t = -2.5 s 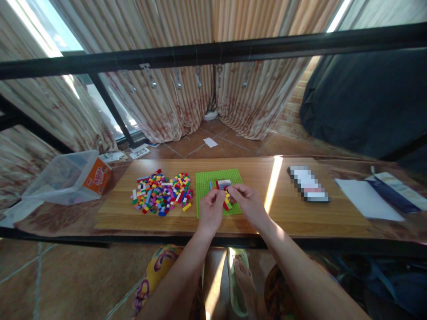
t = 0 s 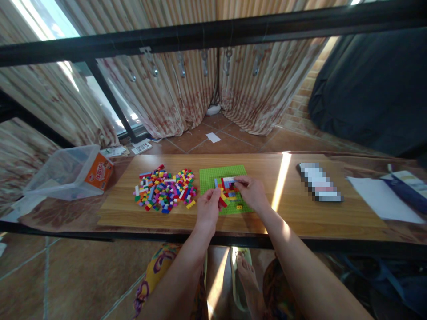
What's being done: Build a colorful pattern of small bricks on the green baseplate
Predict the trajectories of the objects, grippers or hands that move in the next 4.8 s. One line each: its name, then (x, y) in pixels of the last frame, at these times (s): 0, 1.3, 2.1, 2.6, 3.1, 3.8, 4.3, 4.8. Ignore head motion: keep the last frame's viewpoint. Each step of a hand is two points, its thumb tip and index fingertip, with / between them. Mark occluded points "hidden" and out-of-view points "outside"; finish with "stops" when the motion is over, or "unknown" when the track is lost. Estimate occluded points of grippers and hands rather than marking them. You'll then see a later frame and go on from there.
small yellow brick: (240, 207) (240, 207) (249, 191) (246, 184) (245, 182) (244, 183) (238, 184) (238, 182)
right hand: (236, 183)/(231, 180) (248, 204)/(248, 204) (247, 192)/(247, 195) (244, 186)/(241, 187) (247, 183)/(241, 181) (243, 185)/(241, 182) (237, 184)/(236, 183) (240, 183)/(235, 182)

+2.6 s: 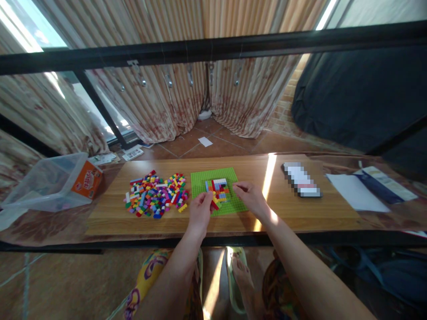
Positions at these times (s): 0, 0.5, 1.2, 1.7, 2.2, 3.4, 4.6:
right hand: (234, 187)/(231, 188) (236, 185)/(231, 183) (233, 187)/(231, 184) (227, 186)/(226, 185) (230, 185)/(226, 184) (228, 185)/(225, 186) (227, 189)/(221, 187)

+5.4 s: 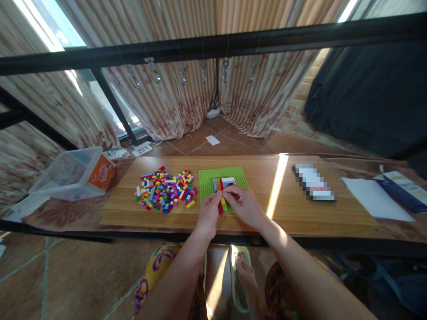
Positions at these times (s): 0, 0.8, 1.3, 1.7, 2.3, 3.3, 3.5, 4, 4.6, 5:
long red brick: (221, 208) (222, 208) (222, 209) (222, 208) (228, 215) hidden hidden hidden (222, 210) (216, 199)
long yellow brick: (223, 204) (225, 204) (226, 205) (225, 202) hidden hidden hidden hidden hidden (216, 192)
left hand: (224, 190)/(224, 198) (227, 192)/(225, 198) (228, 193)/(227, 198) (227, 193)/(225, 198) (234, 201)/(232, 207) (233, 202)/(232, 208) (233, 203)/(232, 208) (232, 203)/(233, 207) (225, 197)/(226, 203) (216, 189)/(216, 191)
right hand: (224, 194)/(221, 198) (225, 193)/(220, 197) (225, 191)/(223, 197) (234, 182)/(232, 184) (236, 186)/(232, 185) (231, 187)/(227, 187) (232, 186)/(227, 188) (232, 187)/(227, 193) (233, 185)/(226, 187) (224, 190)/(221, 191)

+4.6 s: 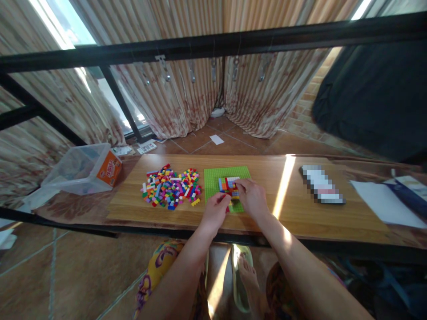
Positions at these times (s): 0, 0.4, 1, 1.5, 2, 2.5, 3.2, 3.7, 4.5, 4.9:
long red brick: (228, 209) (222, 197) (223, 198) (217, 195) (211, 192) (186, 192) hidden hidden hidden hidden
left hand: (231, 196)/(232, 201) (223, 187)/(222, 190) (224, 187)/(224, 192) (226, 189)/(226, 194) (212, 183)/(212, 189) (186, 189)/(191, 187) (213, 191)/(217, 193) (186, 190)/(188, 191) (192, 188)/(192, 184) (194, 188)/(195, 185)
right hand: (239, 184)/(232, 186) (231, 189)/(227, 190) (226, 192)/(227, 198) (224, 193)/(226, 198) (224, 191)/(224, 195) (223, 192)/(224, 196) (217, 197)/(218, 198) (240, 183)/(241, 182) (241, 187)/(237, 186) (239, 185)/(236, 186)

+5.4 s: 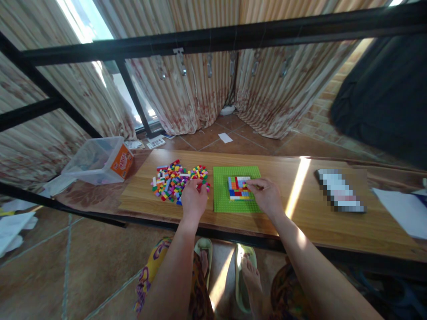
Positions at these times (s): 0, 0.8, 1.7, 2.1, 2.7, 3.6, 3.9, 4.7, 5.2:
left hand: (203, 185)/(204, 183) (203, 185)/(204, 183) (205, 185)/(206, 184) (204, 185)/(206, 184) (207, 186)/(208, 184) (177, 190)/(178, 187) (177, 179)/(182, 175) (186, 175)/(185, 179) (188, 172)/(187, 175)

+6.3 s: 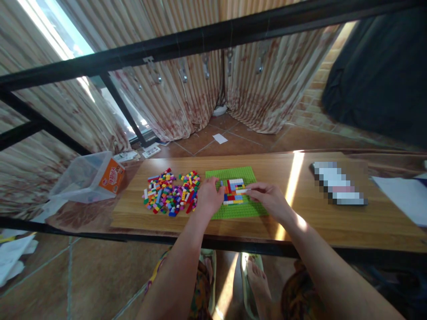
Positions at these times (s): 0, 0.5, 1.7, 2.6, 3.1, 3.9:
left hand: (222, 187)/(219, 181) (227, 187)/(221, 182) (232, 190)/(223, 185) (235, 188)/(220, 182) (237, 188)/(222, 182) (226, 185)/(220, 180)
right hand: (246, 190)/(246, 190) (242, 191)/(242, 189) (245, 188)/(243, 187) (244, 184)/(241, 188) (242, 185)/(239, 188) (250, 182)/(242, 188)

